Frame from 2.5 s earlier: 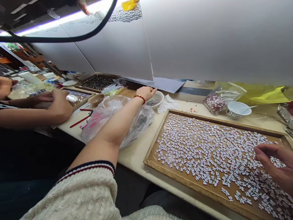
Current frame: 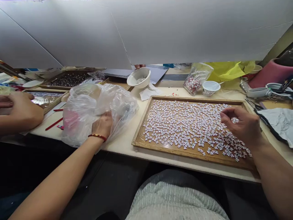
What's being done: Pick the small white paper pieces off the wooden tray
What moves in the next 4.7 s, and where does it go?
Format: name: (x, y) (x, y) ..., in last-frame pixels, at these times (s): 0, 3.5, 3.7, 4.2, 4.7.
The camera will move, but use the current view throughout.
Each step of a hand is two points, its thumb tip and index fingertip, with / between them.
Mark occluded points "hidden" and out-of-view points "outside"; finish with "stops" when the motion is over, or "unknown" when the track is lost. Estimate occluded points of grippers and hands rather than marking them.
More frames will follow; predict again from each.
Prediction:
large translucent plastic bag: (98, 112) (124, 110) stops
bunch of small metal pins: hidden hidden (166, 120) (186, 120) (205, 121)
right hand: (221, 114)/(221, 113) (224, 116)/(224, 114) (232, 118)/(231, 115) (212, 101)/(212, 102) (207, 102)/(206, 105)

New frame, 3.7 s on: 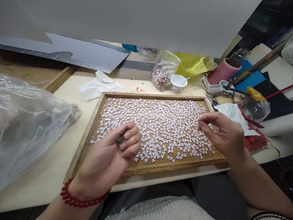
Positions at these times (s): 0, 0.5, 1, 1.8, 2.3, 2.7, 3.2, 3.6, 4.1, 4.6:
bunch of small metal pins: (121, 141) (151, 136) (175, 132) (169, 127) hidden hidden hidden hidden (169, 126) (169, 125)
left hand: (132, 121)/(125, 127) (185, 112)/(185, 124) (182, 118)/(179, 131) (182, 117)/(183, 130) (176, 116)/(180, 126) (174, 114)/(176, 126) (173, 115)/(179, 124) (177, 118)/(179, 125) (182, 118)/(180, 130) (183, 116)/(177, 133)
right hand: (200, 124)/(199, 122) (181, 101)/(181, 101) (176, 102)/(175, 105) (174, 103)/(174, 105) (174, 107)/(174, 108) (177, 120)/(177, 118) (180, 111)/(180, 111) (181, 99)/(181, 101) stops

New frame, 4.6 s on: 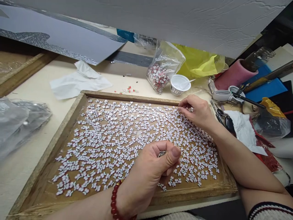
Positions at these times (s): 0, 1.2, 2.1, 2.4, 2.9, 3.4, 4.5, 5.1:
bunch of small metal pins: (162, 154) (158, 149) (164, 152) (163, 150) (160, 148) (160, 149) (168, 161) (157, 149)
left hand: (184, 144)/(172, 165) (175, 135)/(171, 151) (183, 145)/(177, 158) (180, 142)/(176, 155) (175, 140)/(174, 149) (177, 139)/(173, 148) (177, 142)/(183, 161) (162, 134)/(166, 138)
right hand: (180, 108)/(180, 108) (175, 148)/(177, 148) (176, 112)/(176, 113) (177, 112)/(177, 113) (177, 148)/(177, 144) (179, 144)/(179, 144) (177, 110)/(177, 112) (168, 165)/(167, 155)

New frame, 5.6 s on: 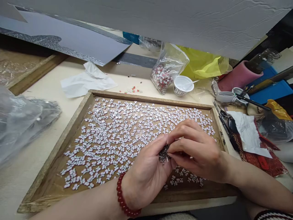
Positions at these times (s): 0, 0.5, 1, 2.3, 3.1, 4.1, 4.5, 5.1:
bunch of small metal pins: (164, 154) hidden hidden (164, 145) (163, 145) (166, 158) (167, 158) (164, 146)
left hand: (172, 137)/(178, 139) (181, 143)/(182, 157) (184, 145)/(191, 154) (177, 138)/(181, 143) (178, 138)/(179, 141) (173, 135)/(174, 148) (175, 138)/(176, 149) (177, 136)/(177, 147)
right hand: (170, 152)/(171, 156) (182, 107)/(182, 109) (181, 108)/(181, 110) (179, 137)/(179, 140) (179, 135)/(180, 137) (188, 106)/(188, 108) (185, 107)/(185, 109) (183, 117)/(183, 117)

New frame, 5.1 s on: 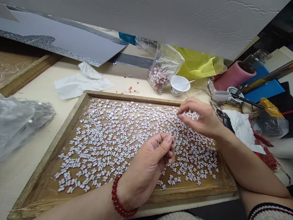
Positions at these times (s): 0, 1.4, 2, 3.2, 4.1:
left hand: (173, 135)/(173, 146) (177, 140)/(178, 154) (165, 130)/(173, 134) (175, 139)/(175, 142) (172, 137)/(177, 140)
right hand: (180, 116)/(179, 117) (181, 111)/(180, 113) (174, 140)/(171, 134) (175, 136)/(175, 136) (180, 111)/(180, 113)

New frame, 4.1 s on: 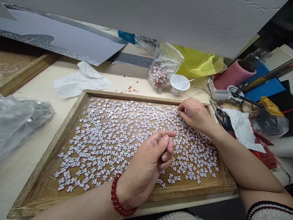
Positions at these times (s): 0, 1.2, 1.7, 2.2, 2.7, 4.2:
bunch of small metal pins: hidden (163, 151) (163, 151) (163, 151) hidden (167, 160)
left hand: (171, 136)/(176, 139) (184, 145)/(175, 158) (176, 141)/(181, 145) (182, 142)/(179, 157) (173, 137)/(170, 151) (175, 137)/(178, 160)
right hand: (180, 110)/(180, 113) (177, 148)/(174, 148) (177, 112)/(177, 115) (174, 114)/(175, 117) (173, 116)/(174, 116) (171, 115)/(171, 117)

